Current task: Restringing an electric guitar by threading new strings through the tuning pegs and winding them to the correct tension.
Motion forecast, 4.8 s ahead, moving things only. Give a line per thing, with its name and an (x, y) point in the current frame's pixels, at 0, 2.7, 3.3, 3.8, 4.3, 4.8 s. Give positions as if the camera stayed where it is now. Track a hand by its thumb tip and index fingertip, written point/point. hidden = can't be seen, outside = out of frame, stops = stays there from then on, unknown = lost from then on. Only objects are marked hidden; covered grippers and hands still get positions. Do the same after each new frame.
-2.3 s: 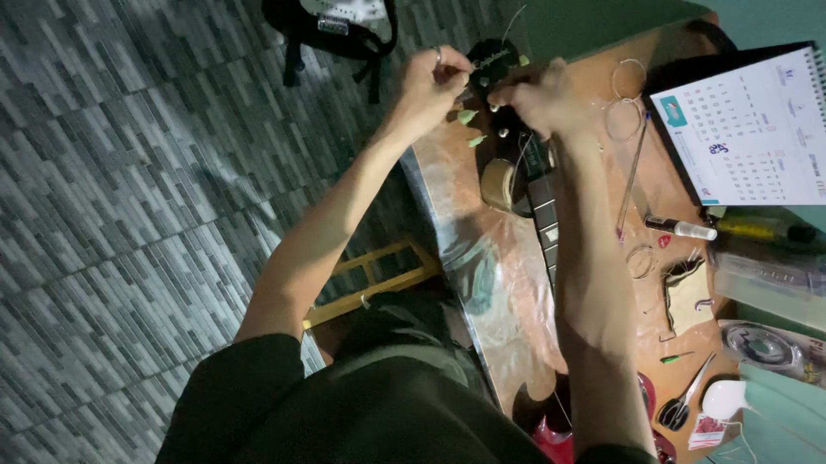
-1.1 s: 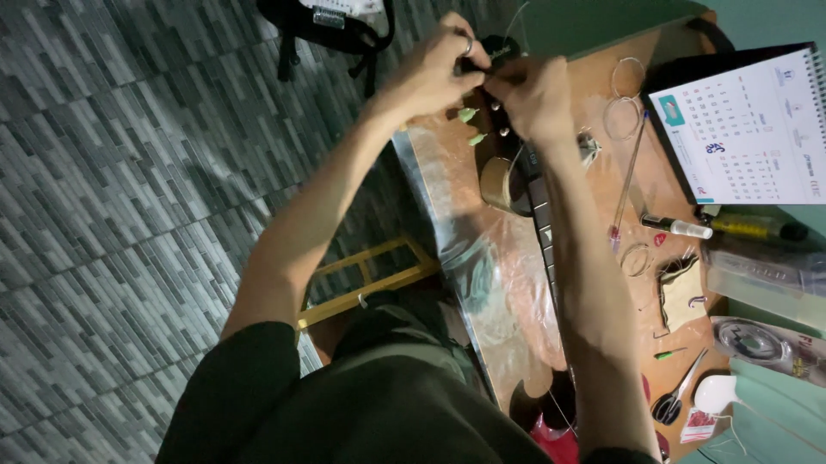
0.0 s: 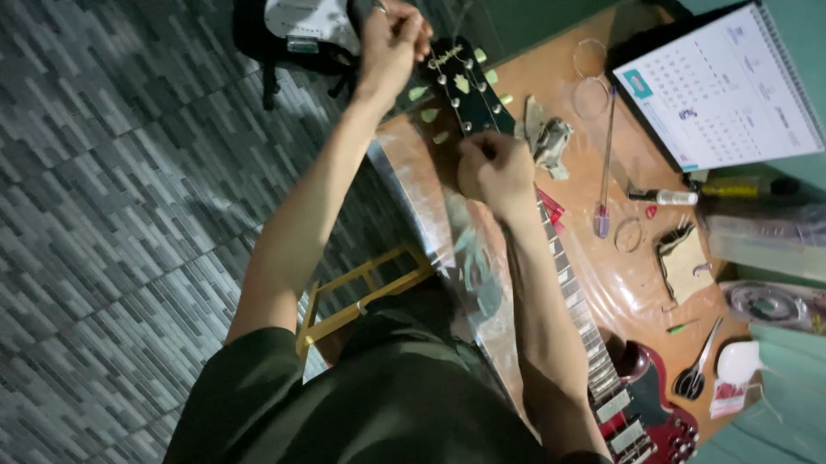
red string winder: (550, 206) (550, 206) (552, 198) (489, 228) (381, 112) (391, 83)
thin steel guitar string: (462, 133) hidden hidden (528, 210) stops
left hand: (418, 15)/(417, 19) outside (379, 40)/(367, 40) (423, 160)/(431, 114) (367, 111)/(365, 95) (361, 71)/(379, 51)
right hand: (467, 143)/(458, 152) outside/(677, 459) (555, 200)/(558, 205) (494, 236)/(502, 228) (553, 258)/(598, 247) (557, 290)/(573, 279)

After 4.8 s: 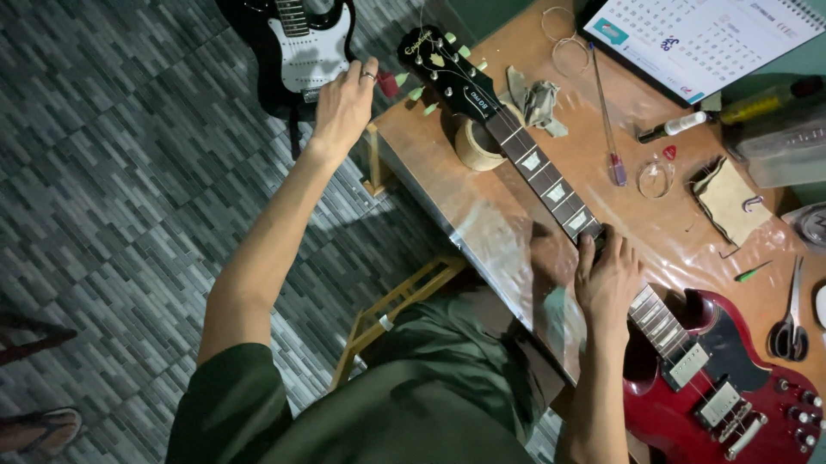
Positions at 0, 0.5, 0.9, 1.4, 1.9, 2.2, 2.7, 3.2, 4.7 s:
left hand: (359, 80)/(371, 59) (395, 96)/(384, 99) (381, 64)/(377, 76) (384, 62)/(371, 69) (376, 79)/(370, 80) (379, 38)/(367, 65) (380, 83)/(369, 87) (381, 56)/(378, 82) (394, 77)/(393, 88)

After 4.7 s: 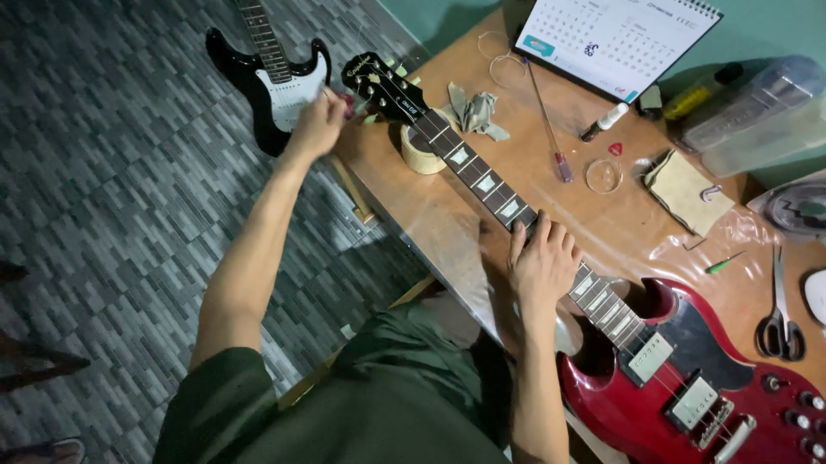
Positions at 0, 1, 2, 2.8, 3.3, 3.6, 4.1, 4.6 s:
thin steel guitar string: (467, 166) (433, 138) (423, 131) stops
left hand: (341, 102)/(342, 112) (326, 89)/(324, 96) (348, 125)/(343, 130) (338, 115)/(342, 122) (332, 87)/(334, 99) (362, 125)/(350, 129) (342, 100)/(335, 101) (326, 92)/(321, 100)
right hand: (519, 224)/(544, 215) (429, 141)/(434, 137) (416, 151)/(420, 123) (415, 159)/(425, 119) (418, 162)/(424, 119) (418, 167)/(424, 122) (422, 169)/(425, 123) (421, 162)/(427, 119)

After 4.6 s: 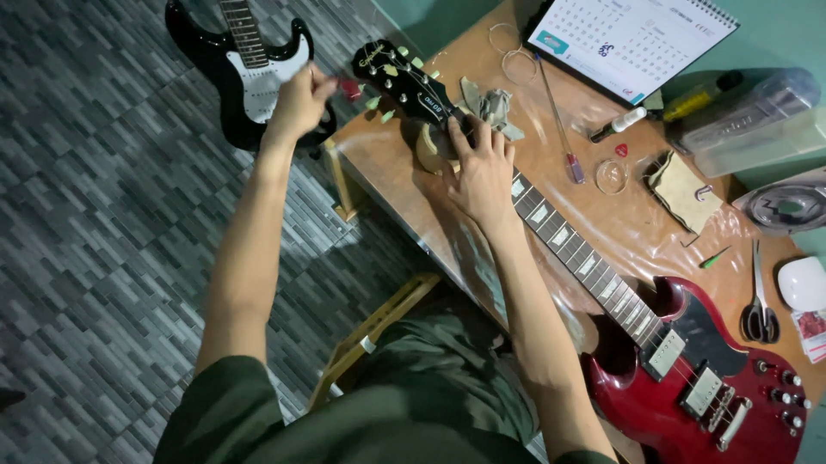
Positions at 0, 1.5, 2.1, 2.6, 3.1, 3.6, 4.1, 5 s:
thin steel guitar string: (454, 126) (421, 88) stops
left hand: (333, 82)/(327, 91) (334, 85)/(331, 92) (340, 113)/(345, 124) (356, 118)/(353, 130) (342, 80)/(344, 91) (332, 61)/(321, 77) (336, 93)/(340, 108) (354, 112)/(357, 126)
right hand: (445, 163)/(454, 117) (410, 126)/(418, 84) (426, 132)/(417, 82) (444, 129)/(416, 82) (424, 130)/(417, 80) (419, 130)/(416, 82) (436, 130)/(418, 80) (428, 128)/(417, 80)

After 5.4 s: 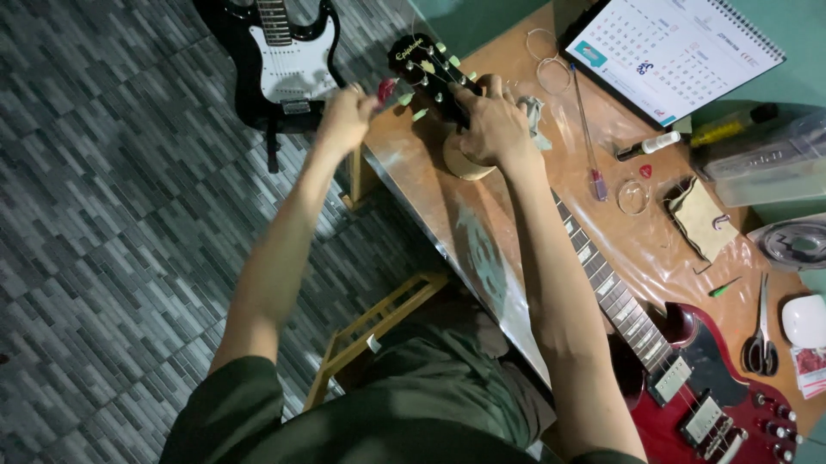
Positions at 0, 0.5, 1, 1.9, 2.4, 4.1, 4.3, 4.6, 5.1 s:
red string winder: (386, 92) (385, 91) (378, 78) (378, 89) (380, 88) hidden hidden (362, 89) (383, 86)
thin steel guitar string: (453, 89) (456, 91) (510, 147) (464, 104) (471, 115) (519, 209) (510, 209) (528, 221) (523, 194)
left hand: (372, 101)/(377, 115) (373, 99)/(373, 108) (358, 57)/(351, 73) (359, 82)/(354, 97) (360, 82)/(357, 94) unknown
right hand: (467, 137)/(452, 81) (466, 140)/(454, 82) (485, 178)/(517, 139) (473, 104)/(469, 106) (470, 110)/(477, 121) (721, 441)/(719, 437) (690, 448)/(717, 437) (708, 452)/(719, 438) (706, 440)/(717, 432)

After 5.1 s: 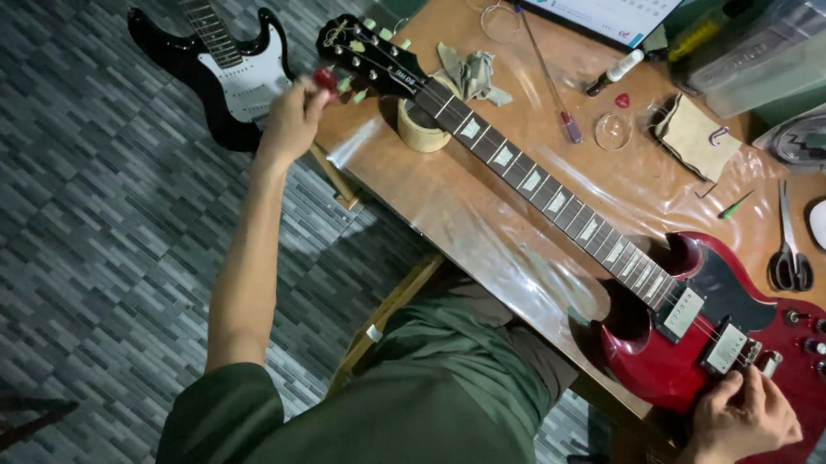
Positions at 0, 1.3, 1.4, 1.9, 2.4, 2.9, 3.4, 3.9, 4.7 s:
red string winder: (324, 82) (325, 80) (324, 78) (324, 80) (320, 73) (320, 70) (323, 78) (356, 64) (311, 2)
thin steel guitar string: (503, 157) (508, 156) (505, 157) (460, 122) (436, 100) stops
left hand: (319, 90)/(321, 100) (321, 98)/(319, 108) (324, 96)/(320, 107) (307, 88)/(310, 92) (302, 77)/(305, 82) (292, 57)/(293, 74) (329, 103)/(322, 117) (334, 57)/(338, 55) (347, 44)/(320, 36)
right hand: (737, 375)/(748, 365) (642, 298)/(655, 289) (614, 281)/(628, 266) (450, 163)/(458, 120) (426, 147)/(435, 94) (427, 147)/(436, 95) (427, 146)/(437, 95) (429, 145)/(437, 97) (430, 139)/(439, 94)

